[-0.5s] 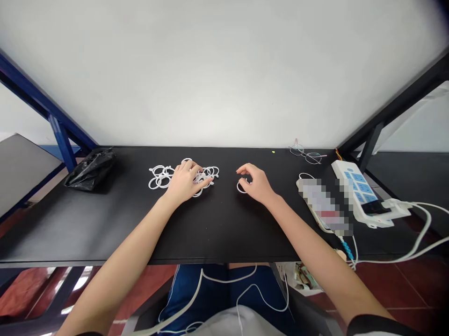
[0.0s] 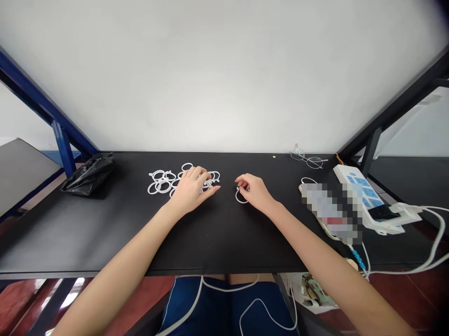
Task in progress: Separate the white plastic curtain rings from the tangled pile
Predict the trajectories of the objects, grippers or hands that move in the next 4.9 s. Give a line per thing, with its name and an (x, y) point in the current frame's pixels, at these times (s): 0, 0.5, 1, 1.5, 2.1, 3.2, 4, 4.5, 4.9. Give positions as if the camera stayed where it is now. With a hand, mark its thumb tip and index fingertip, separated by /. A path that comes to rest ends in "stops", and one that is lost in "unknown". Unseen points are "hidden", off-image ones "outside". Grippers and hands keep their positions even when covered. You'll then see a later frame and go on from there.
white plastic curtain ring: (241, 195) (233, 196) (227, 205) (227, 199) (222, 192) (226, 194) (224, 195) (222, 196) (220, 195)
white plastic curtain ring: hidden (232, 193) (230, 197) (228, 192) (226, 189) (230, 192) (225, 187) (222, 191) (222, 193)
left hand: (218, 186)/(212, 180) (232, 204)/(231, 194) (234, 209)/(230, 202) (234, 206)/(225, 197) (228, 200)/(227, 185) (222, 198)/(231, 187) (219, 190)/(227, 178) (226, 195)/(229, 185) (227, 197)/(229, 190)
right hand: (243, 188)/(236, 185) (229, 184)/(235, 181) (226, 187)/(233, 184) (226, 183)/(229, 186) (223, 186)/(228, 193) (227, 190)/(234, 186) (224, 191)/(223, 185) (225, 193)/(225, 195) (226, 193)/(225, 194)

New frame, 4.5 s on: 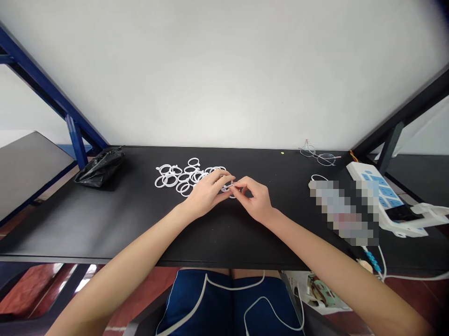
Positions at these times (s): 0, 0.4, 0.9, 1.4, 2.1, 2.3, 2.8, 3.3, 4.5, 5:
white plastic curtain ring: (229, 190) (227, 190) (230, 192) (230, 191) (225, 191) (225, 192) (226, 192) (227, 193) (223, 195) (222, 200)
left hand: (233, 190)/(236, 180) (233, 192)/(236, 185) (233, 191)/(237, 179) (229, 191)/(237, 181) (227, 182)/(230, 188) (225, 182)/(229, 191) (225, 181)/(228, 190) (229, 184)/(230, 196) (233, 203)/(229, 191) (234, 194)/(232, 174)
right hand: (232, 188)/(232, 190) (233, 188)/(232, 189) (237, 185)/(235, 184) (236, 186)/(234, 186) (232, 190)/(233, 193) (232, 191)/(238, 200) (231, 189)/(240, 200) (233, 191)/(240, 202) (237, 185)/(234, 184) (237, 185)/(238, 181)

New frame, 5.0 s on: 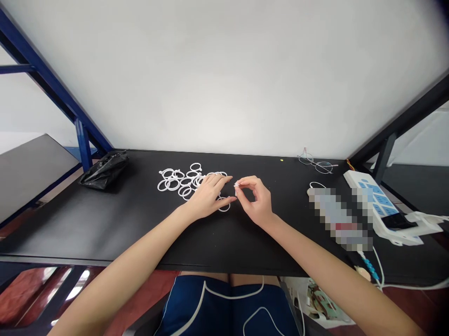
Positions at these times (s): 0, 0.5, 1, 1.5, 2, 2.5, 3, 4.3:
pile of white curtain rings: (190, 181) (190, 181) (190, 181) (190, 181) (190, 181) (190, 181) (190, 181) (238, 184)
white plastic curtain ring: (237, 188) (230, 189) (226, 185) (227, 188) (228, 190) (203, 166) hidden hidden
left hand: (235, 199)/(233, 179) (236, 199)/(232, 187) (232, 192)/(234, 183) (231, 195)/(236, 187) (232, 196)/(237, 189) (211, 173)/(208, 163) (207, 186)/(202, 176) (241, 184)/(233, 175)
right hand: (239, 190)/(240, 186) (240, 189)/(241, 185) (240, 188)/(241, 194) (242, 192)/(241, 198) (242, 195)/(240, 201) (242, 189)/(243, 189) (245, 183)/(245, 179) (236, 193)/(234, 176)

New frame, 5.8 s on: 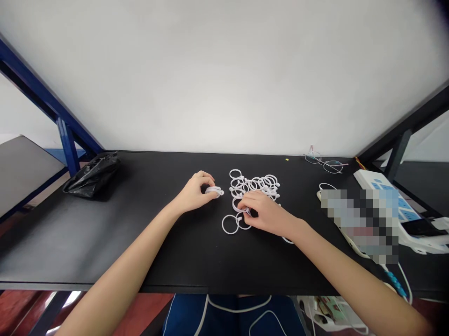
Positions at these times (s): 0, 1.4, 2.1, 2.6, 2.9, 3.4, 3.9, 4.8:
bunch of white curtain rings: (213, 190) (228, 198) (226, 198) (236, 193) (235, 194) (233, 195) (245, 215) (245, 216)
left hand: (216, 193)/(213, 193) (227, 186)/(238, 186) (219, 177)/(237, 181) (205, 168)/(239, 184) (214, 174)/(241, 187) (247, 232)/(250, 218) (259, 265)/(257, 247) (262, 282)/(258, 252)
right hand: (248, 212)/(243, 216) (240, 207)/(244, 202) (246, 204)/(252, 200) (246, 202)/(252, 200) (244, 201)/(252, 200) (249, 209)/(244, 204) (247, 215)/(229, 196) (242, 205)/(226, 210)

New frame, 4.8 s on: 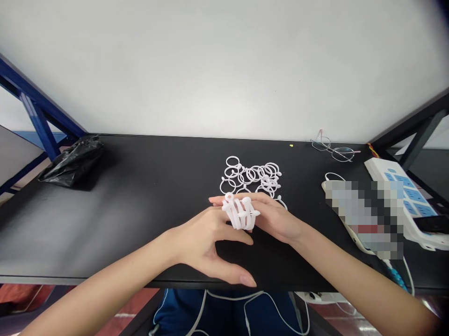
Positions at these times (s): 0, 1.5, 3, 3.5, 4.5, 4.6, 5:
bunch of white curtain rings: (240, 213) (240, 214) (236, 236) (236, 236) (237, 243) (237, 244) (224, 221)
left hand: (256, 296)/(254, 253) (237, 260)/(251, 265) (232, 228)/(217, 229) (237, 248)/(230, 225) (235, 260)/(243, 262) (233, 262)/(237, 264) (230, 232)/(223, 238)
right hand: (237, 200)/(217, 206) (235, 208)/(223, 202) (240, 232)/(237, 256) (249, 237)/(240, 261) (242, 209)/(260, 259) (248, 210)/(264, 261) (248, 178)/(239, 226)

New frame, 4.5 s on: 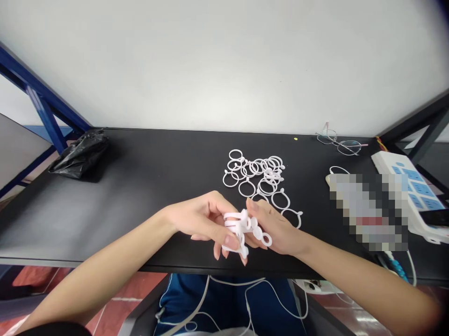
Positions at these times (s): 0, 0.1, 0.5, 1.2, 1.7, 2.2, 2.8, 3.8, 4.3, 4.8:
bunch of white curtain rings: (240, 231) (240, 231) (228, 209) (166, 165) (159, 164) stops
white plastic curtain ring: hidden hidden hidden (229, 222) (229, 222) (232, 223) (215, 180) hidden hidden hidden
bunch of white curtain rings: hidden hidden (243, 208) (265, 196) (257, 208) (249, 184) (240, 182) (224, 174) (214, 170) (237, 199)
left hand: (238, 246)/(246, 248) (236, 247)/(240, 250) (233, 220)/(227, 226) (169, 167)/(167, 165) (225, 203)/(232, 190) (226, 215)/(227, 211) (214, 172)/(220, 163) (214, 167)/(227, 162) (225, 183)/(240, 186) (237, 236)/(241, 247)
right hand: (246, 198)/(263, 247) (251, 198)/(266, 248) (252, 168)/(242, 215) (268, 205)/(256, 201) (270, 206)/(264, 208) (252, 182)/(252, 185) (239, 180)/(249, 181) (233, 182)/(234, 178) (234, 178)/(240, 190) (228, 207)/(238, 201)

